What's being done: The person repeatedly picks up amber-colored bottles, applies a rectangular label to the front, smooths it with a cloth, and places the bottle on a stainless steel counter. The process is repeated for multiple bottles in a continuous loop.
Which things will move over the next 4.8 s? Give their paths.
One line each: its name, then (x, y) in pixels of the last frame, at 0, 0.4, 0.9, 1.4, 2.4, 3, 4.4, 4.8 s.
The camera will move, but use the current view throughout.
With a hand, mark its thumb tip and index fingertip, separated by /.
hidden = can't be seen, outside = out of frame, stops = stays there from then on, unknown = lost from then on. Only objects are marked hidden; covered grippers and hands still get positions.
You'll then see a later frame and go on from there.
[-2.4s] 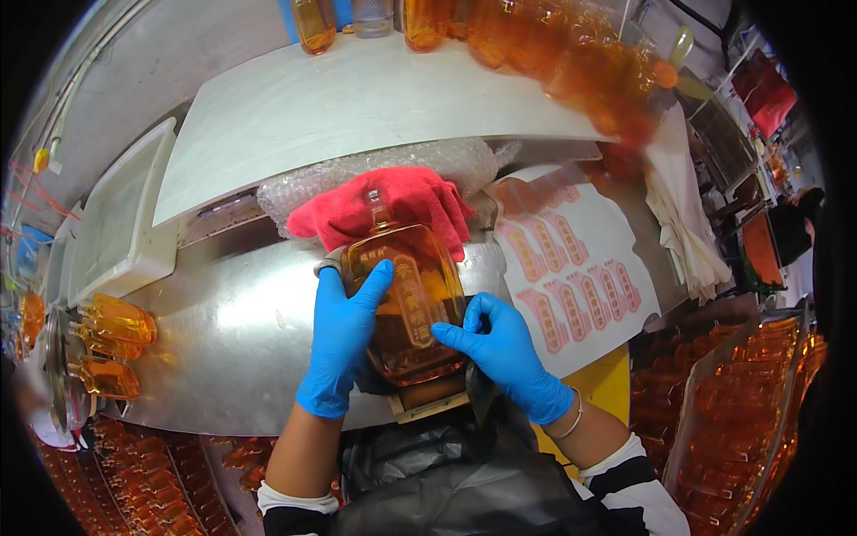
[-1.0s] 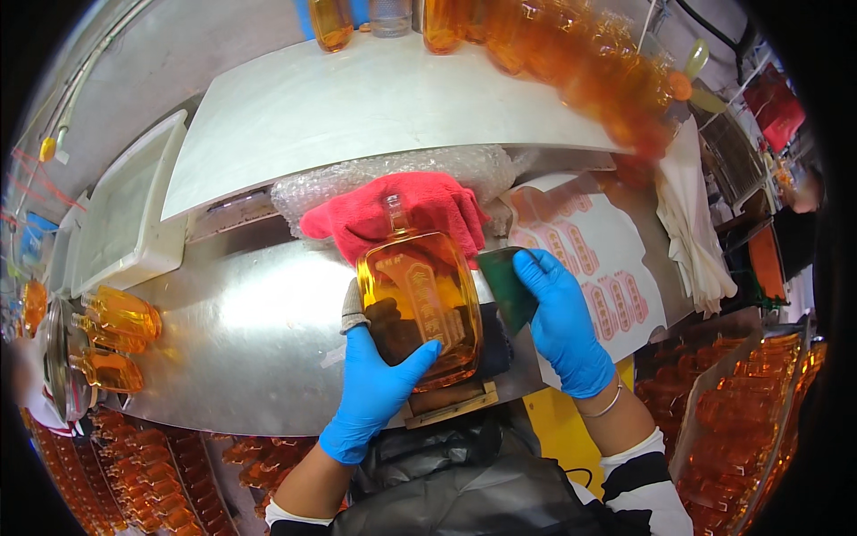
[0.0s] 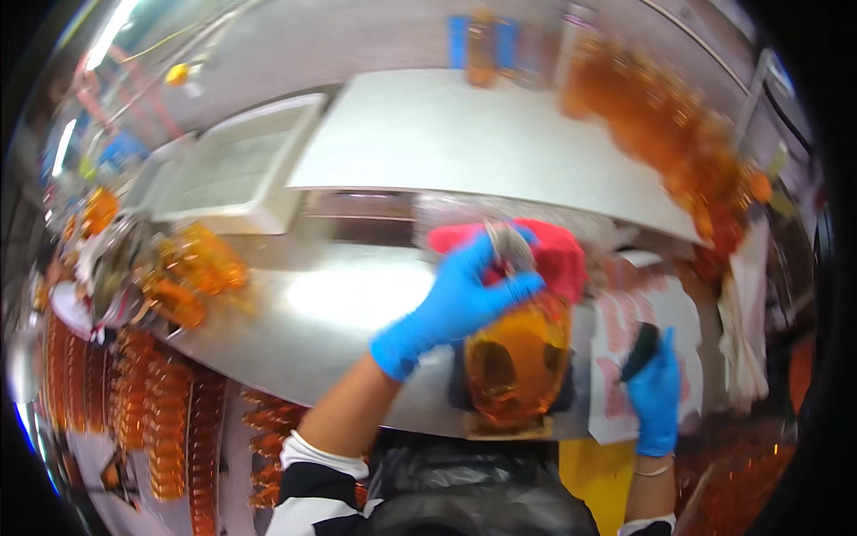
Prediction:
amber glass bottle: (517, 351) (240, 287) (231, 256) (229, 249) stops
amber glass bottle: hidden (711, 188) (724, 203) (548, 360) (490, 335) (507, 330) (513, 332) (516, 330)
dark green scraper card: (640, 351) (732, 234) (742, 226) (632, 340) (686, 337) (623, 383) (546, 417) (604, 363)
pink and gold label: hidden hidden hidden hidden (677, 328) (567, 386) (519, 332) (518, 327)
left hand: (536, 284)/(525, 269) (192, 246)/(186, 239) (203, 211)/(189, 206) (568, 359)/(556, 279) (478, 321)/(463, 297) (495, 341)/(470, 292) (515, 294)/(492, 277) (500, 339)/(481, 303)
right hand: (667, 329)/(657, 325) (754, 195)/(765, 192) (747, 171)/(753, 163) (623, 281)/(613, 256) (680, 313)/(691, 321) (584, 343)/(575, 340) (530, 362)/(555, 370) (628, 321)/(595, 336)

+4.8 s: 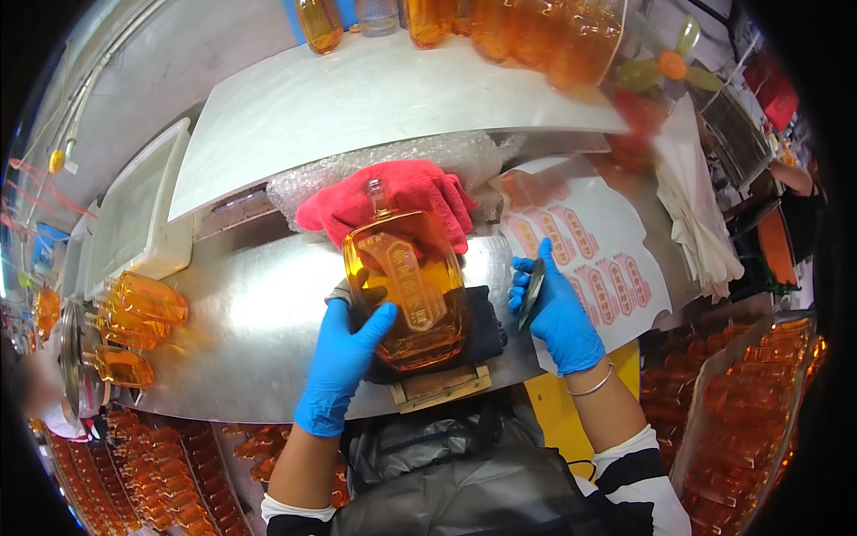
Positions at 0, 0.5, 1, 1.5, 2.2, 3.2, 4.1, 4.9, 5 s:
amber glass bottle: (406, 287) (407, 289) (407, 290) (409, 291) (247, 319) (168, 291) stops
amber glass bottle: (584, 48) (584, 48) (584, 48) (584, 48) (584, 48) (473, 284) (399, 301) stops
dark green scraper card: (532, 291) (510, 273) (456, 275) (415, 301) (619, 125) hidden (611, 229) (609, 213) (606, 211)
left hand: (389, 302)/(365, 269) (408, 305)/(374, 272) (417, 325)/(367, 282) (378, 322)/(318, 251) (160, 302)/(160, 294) (431, 298)/(394, 192) (376, 286)/(340, 241) stops
right hand: (545, 237)/(511, 264) (528, 237)/(503, 250) (462, 268)/(456, 259) (434, 305)/(422, 299) (627, 65)/(627, 68) (532, 138)/(499, 118) (598, 196)/(607, 193) (591, 197)/(608, 189) (589, 196)/(606, 188)

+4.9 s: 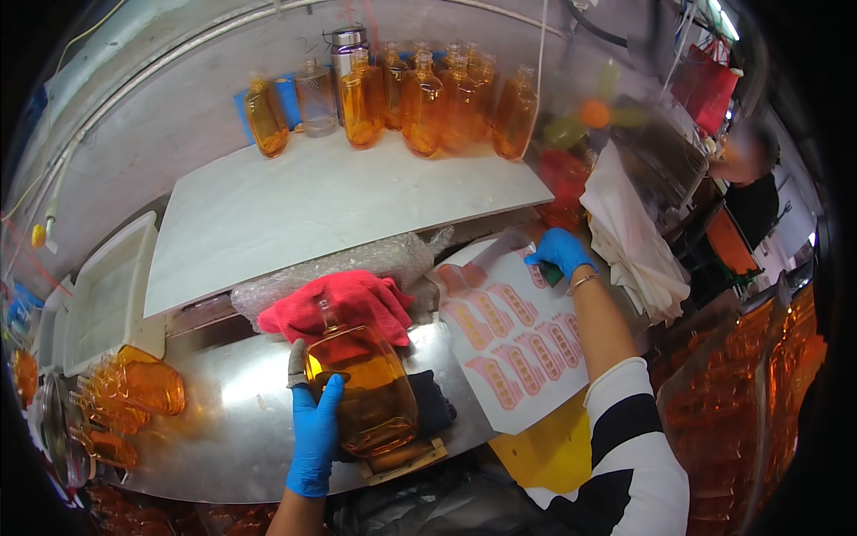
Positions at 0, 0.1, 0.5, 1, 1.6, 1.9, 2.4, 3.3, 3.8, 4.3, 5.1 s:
dark green scraper card: (549, 273) (546, 272) (552, 266) (436, 425) (434, 451) (424, 445) (423, 446) (423, 441) (429, 450) (435, 416) (398, 436)
pink and gold label: (534, 269) (532, 269) (541, 256) (385, 418) (369, 391) (366, 385) stops
left hand: (332, 381)/(298, 345) (331, 380)/(298, 345) (344, 394)/(307, 363) (347, 402)/(309, 368) (348, 363)/(324, 343) (340, 354)/(322, 343) (342, 353)/(322, 344) (331, 350)/(317, 339) (352, 368)/(319, 341) (359, 378)/(320, 343) (302, 357)/(281, 320)
right hand: (529, 263)/(545, 251) (527, 262)/(544, 251) (541, 241)/(552, 245) (383, 399)/(380, 390) (392, 404)/(425, 400) (391, 396)/(421, 402) (394, 395)/(419, 402) (388, 396)/(417, 401) (385, 410)/(421, 401) (420, 370)/(424, 381) (414, 444)/(399, 438)

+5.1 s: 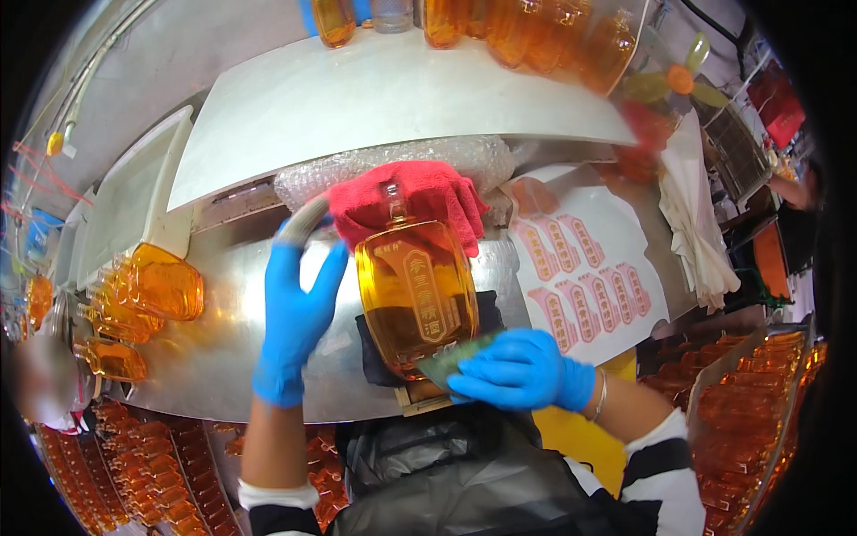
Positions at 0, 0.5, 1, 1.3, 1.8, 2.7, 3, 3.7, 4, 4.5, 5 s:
amber glass bottle: (416, 297) (418, 326) (146, 386) (142, 373) (130, 373) stops
amber glass bottle: hidden hidden hidden (554, 29) (497, 27) (406, 295) (403, 297) (414, 292) stops
dark green scraper card: (453, 363) (548, 286) (581, 167) (564, 48) (547, 83) (622, 259) (620, 234) (506, 330) (480, 297) (478, 376) (485, 371)
pink and gold label: (585, 243) (585, 243) (585, 243) (585, 243) (585, 243) (604, 227) (604, 220) (433, 335) (425, 279) (419, 290) (420, 288)
left hand: (352, 255)/(333, 208) (382, 259)/(376, 240) (95, 375)/(94, 379) (97, 358)/(89, 364) (175, 345)/(165, 320) (374, 276)/(349, 245) (374, 278)/(350, 249) (392, 309)/(355, 261) (422, 312)/(361, 261) (397, 253)/(370, 237) (389, 249)/(368, 240)
right hand: (467, 375)/(456, 365) (558, 239)/(557, 268) (582, 106)/(578, 124) outside (526, 10)/outside (606, 222)/(614, 204) (604, 210)/(621, 211) (443, 286)/(439, 278) (434, 239)/(462, 227) (433, 322)/(479, 313) (441, 316)/(475, 310)

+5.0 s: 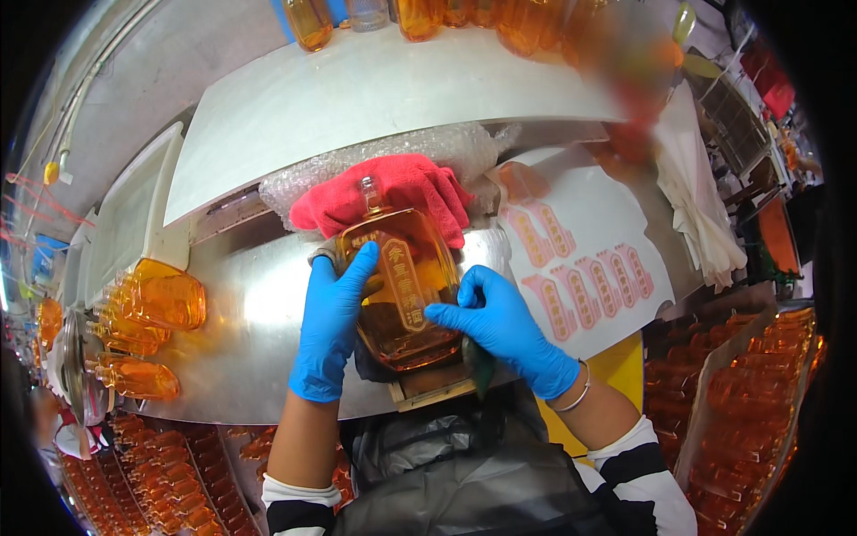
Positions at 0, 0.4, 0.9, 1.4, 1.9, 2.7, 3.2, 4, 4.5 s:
amber glass bottle: (400, 287) (401, 286) (401, 287) (404, 293) (399, 292) (190, 287) stops
amber glass bottle: (592, 26) (592, 26) (592, 26) (592, 26) (594, 35) (596, 48) (568, 58) (394, 295) (393, 296)
dark green scraper card: (478, 364) (483, 363) (490, 342) (389, 274) (497, 313) (602, 35) (618, 121) (593, 302) (618, 262)
left hand: (374, 247)/(356, 238) (371, 249)/(353, 236) (388, 283)/(346, 248) (419, 334)/(348, 277) (359, 199)/(354, 180) (151, 270)/(141, 262) (237, 283)/(215, 234) (366, 282)/(329, 237) (366, 289)/(329, 245)
right hand: (430, 310)/(466, 303) (435, 309)/(463, 305) (464, 271)/(472, 292) (384, 270)/(379, 254) (519, 309)/(504, 304) outside (591, 27)/(589, 12) (581, 248)/(575, 230) (599, 223)/(582, 208)

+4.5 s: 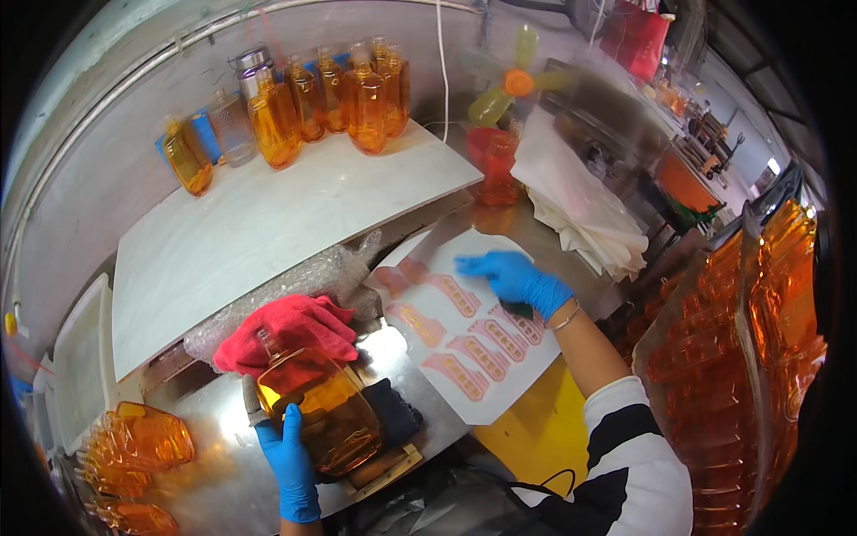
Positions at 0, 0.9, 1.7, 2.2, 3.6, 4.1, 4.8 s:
dark green scraper card: (517, 307) (494, 252) (357, 387) (392, 451) (400, 451) (376, 361) (371, 468)
pink and gold label: (455, 295) (476, 242) (311, 406) (312, 405) (318, 406) stops
left hand: (293, 410)/(253, 381) (298, 408)/(257, 376) (334, 421)/(271, 393) (290, 374)/(276, 369) (290, 384)/(276, 368) (344, 438)/(277, 401) (253, 354)/(241, 334)
right hand: (487, 280)/(466, 273) (479, 224)/(485, 220) (305, 354)/(314, 333) (348, 415)/(380, 403) (350, 421)/(377, 405) (377, 340)/(373, 345) (402, 449)/(374, 446)

